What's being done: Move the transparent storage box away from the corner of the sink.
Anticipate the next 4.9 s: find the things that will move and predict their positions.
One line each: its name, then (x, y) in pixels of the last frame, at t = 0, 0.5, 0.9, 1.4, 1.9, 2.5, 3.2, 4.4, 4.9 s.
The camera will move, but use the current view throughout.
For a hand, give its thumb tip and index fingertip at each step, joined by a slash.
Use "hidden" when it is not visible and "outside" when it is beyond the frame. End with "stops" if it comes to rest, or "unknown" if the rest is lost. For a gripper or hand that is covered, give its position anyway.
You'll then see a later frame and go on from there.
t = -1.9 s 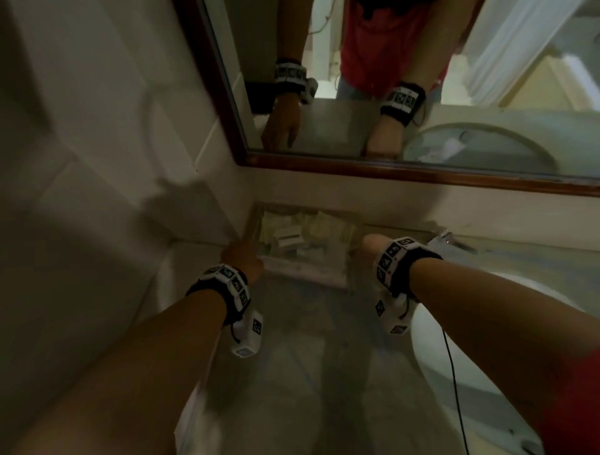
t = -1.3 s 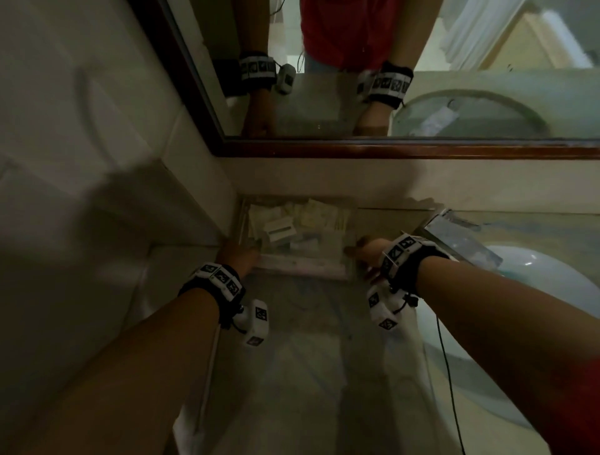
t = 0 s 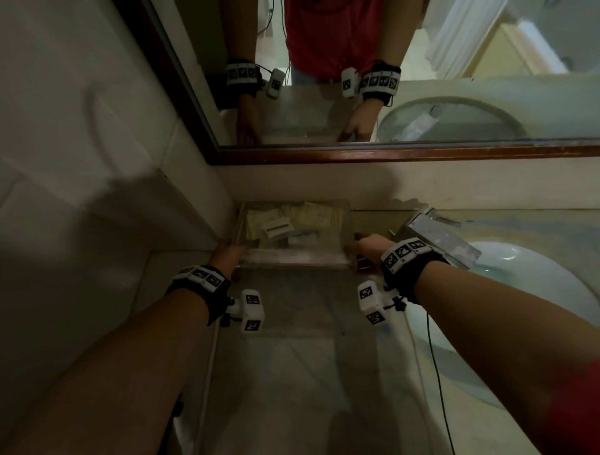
transparent storage box: (294, 235) (299, 252) (272, 275) (218, 318) (200, 320) (199, 307) (182, 305) (178, 299) (173, 300)
left hand: (253, 247)/(253, 254) (254, 271)/(251, 283) (233, 329)/(230, 333) (183, 408)/(190, 411) (178, 398)/(182, 401) (184, 377)/(185, 378) (176, 366)/(166, 374) (181, 358)/(174, 360) (170, 371)/(170, 371)
right hand: (347, 250)/(346, 252) (364, 254)/(363, 250) (332, 257)/(335, 255) (279, 283)/(278, 277) (246, 274)/(248, 268) (234, 260)/(240, 260) (230, 268)/(250, 275) (216, 271)/(220, 261) (202, 302)/(217, 297)

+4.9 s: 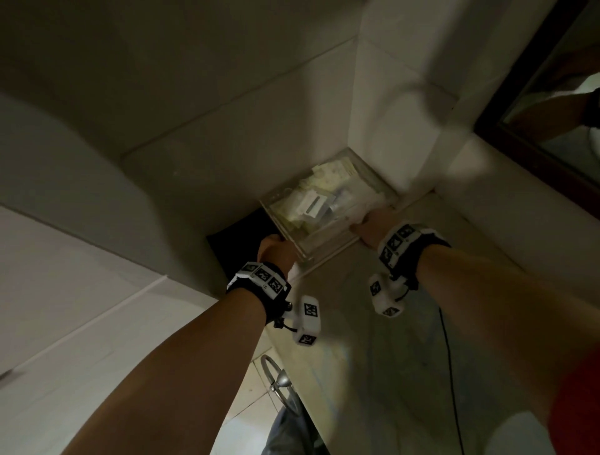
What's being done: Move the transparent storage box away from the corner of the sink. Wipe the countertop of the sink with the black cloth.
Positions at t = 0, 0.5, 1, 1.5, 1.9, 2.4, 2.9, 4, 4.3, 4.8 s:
black cloth: (240, 240) (240, 240) (243, 243) (242, 249) (259, 259) (307, 348) outside hidden outside outside
left hand: (296, 243)/(293, 243) (280, 262)/(263, 248) (275, 265)/(262, 245) (272, 265)/(259, 256) (277, 252)/(271, 259) (319, 306)/(319, 313) outside unknown
right hand: (350, 224)/(360, 233) (302, 266)/(309, 239) (299, 268)/(305, 233) (297, 267)/(303, 231) (305, 264)/(310, 237) (335, 316)/(326, 268) outside unknown

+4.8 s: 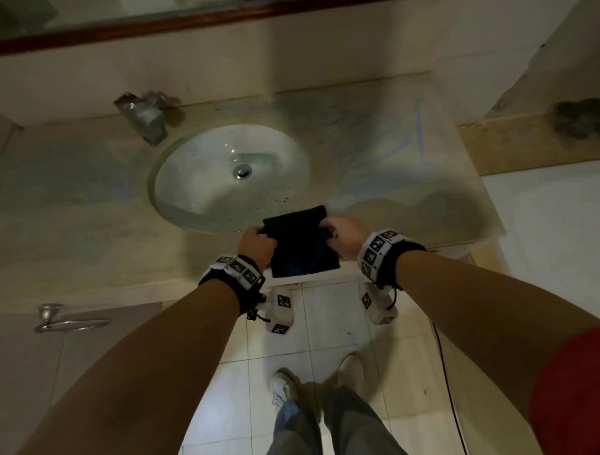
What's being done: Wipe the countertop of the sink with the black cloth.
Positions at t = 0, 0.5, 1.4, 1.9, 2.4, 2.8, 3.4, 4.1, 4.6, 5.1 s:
black cloth: (300, 242) (293, 241) (252, 244) (274, 241) (312, 238) (253, 247) (259, 249) (259, 244) (279, 245) (368, 230)
left hand: (274, 246)/(269, 233) (233, 265)/(222, 239) (228, 267)/(215, 229) (228, 269)/(214, 226) (230, 274)/(220, 240) (229, 269)/(216, 226) (227, 267)/(215, 226) (230, 271)/(220, 231) (243, 262)/(229, 235) (286, 256)/(273, 225)
right hand: (329, 240)/(322, 224) (286, 257)/(287, 227) (231, 259)/(235, 232) (255, 255)/(260, 229) (291, 250)/(300, 225) (229, 265)/(232, 237) (242, 271)/(242, 243) (237, 259)/(241, 233) (259, 263)/(261, 237) (347, 241)/(354, 218)

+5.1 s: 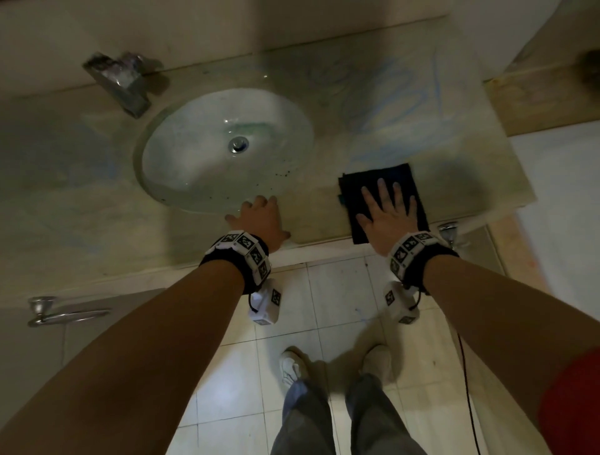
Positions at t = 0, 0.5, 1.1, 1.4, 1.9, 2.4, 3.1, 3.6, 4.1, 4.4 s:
black cloth: (382, 203) (392, 193) (363, 164) (329, 201) (316, 222) (314, 191) (341, 201) (431, 193) (499, 184) (496, 171)
left hand: (293, 235)/(276, 202) (293, 242)/(276, 200) (294, 241)/(275, 200) (293, 239)/(276, 198) (277, 247)/(272, 206) (276, 247)/(270, 198) (292, 230)/(280, 199) (360, 220)/(351, 188) (358, 221)/(350, 189) (361, 221)/(338, 178)
right hand: (359, 215)/(365, 189) (367, 205)/(376, 179) (339, 177)/(348, 154) (305, 218)/(311, 189) (293, 242)/(297, 212) (285, 205)/(292, 178) (319, 220)/(320, 192) (406, 208)/(409, 180) (470, 192)/(480, 168) (463, 178)/(478, 157)

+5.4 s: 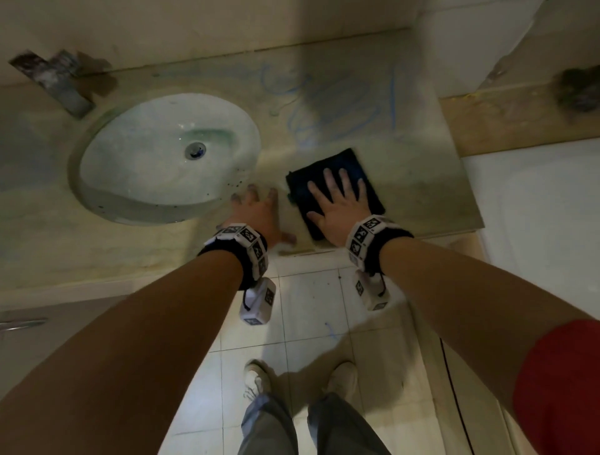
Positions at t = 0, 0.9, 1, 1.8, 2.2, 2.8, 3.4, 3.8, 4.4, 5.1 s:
black cloth: (334, 192) (336, 192) (328, 182) (324, 205) (299, 230) (254, 225) (357, 221) (400, 195) (423, 146) (420, 140)
left hand: (296, 240)/(274, 188) (296, 241)/(275, 188) (296, 240)/(274, 188) (287, 241)/(272, 194) (221, 234)/(226, 212) (214, 227)/(217, 207) (250, 240)/(245, 215) (294, 203)/(293, 178) (312, 191)/(288, 169) (289, 179)/(271, 164)
right hand: (309, 213)/(311, 183) (312, 210)/(314, 181) (306, 200)/(308, 172) (302, 224)/(304, 194) (273, 252)/(280, 218) (225, 246)/(231, 214) (330, 231)/(344, 201) (372, 206)/(385, 177) (398, 160)/(403, 133) (396, 151)/(403, 126)

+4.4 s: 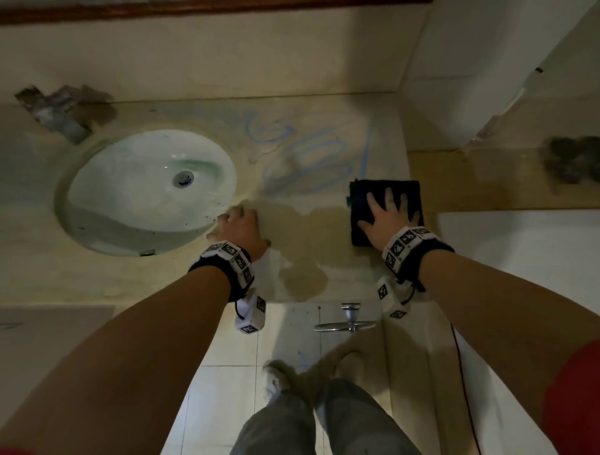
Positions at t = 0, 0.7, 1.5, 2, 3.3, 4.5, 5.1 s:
black cloth: (385, 212) (384, 205) (293, 200) (335, 203) (368, 207) (261, 172) (284, 207)
left hand: (273, 243)/(255, 218) (254, 228)/(240, 210) (254, 228)/(241, 212) (251, 228)/(243, 214) (251, 228)/(239, 214) (239, 220)/(234, 208) (241, 219)/(235, 215)
right hand: (359, 222)/(369, 195) (360, 212)/(371, 188) (274, 219)/(274, 193) (315, 221)/(317, 195) (345, 218)/(354, 194) (244, 191)/(240, 168) (269, 227)/(264, 203)

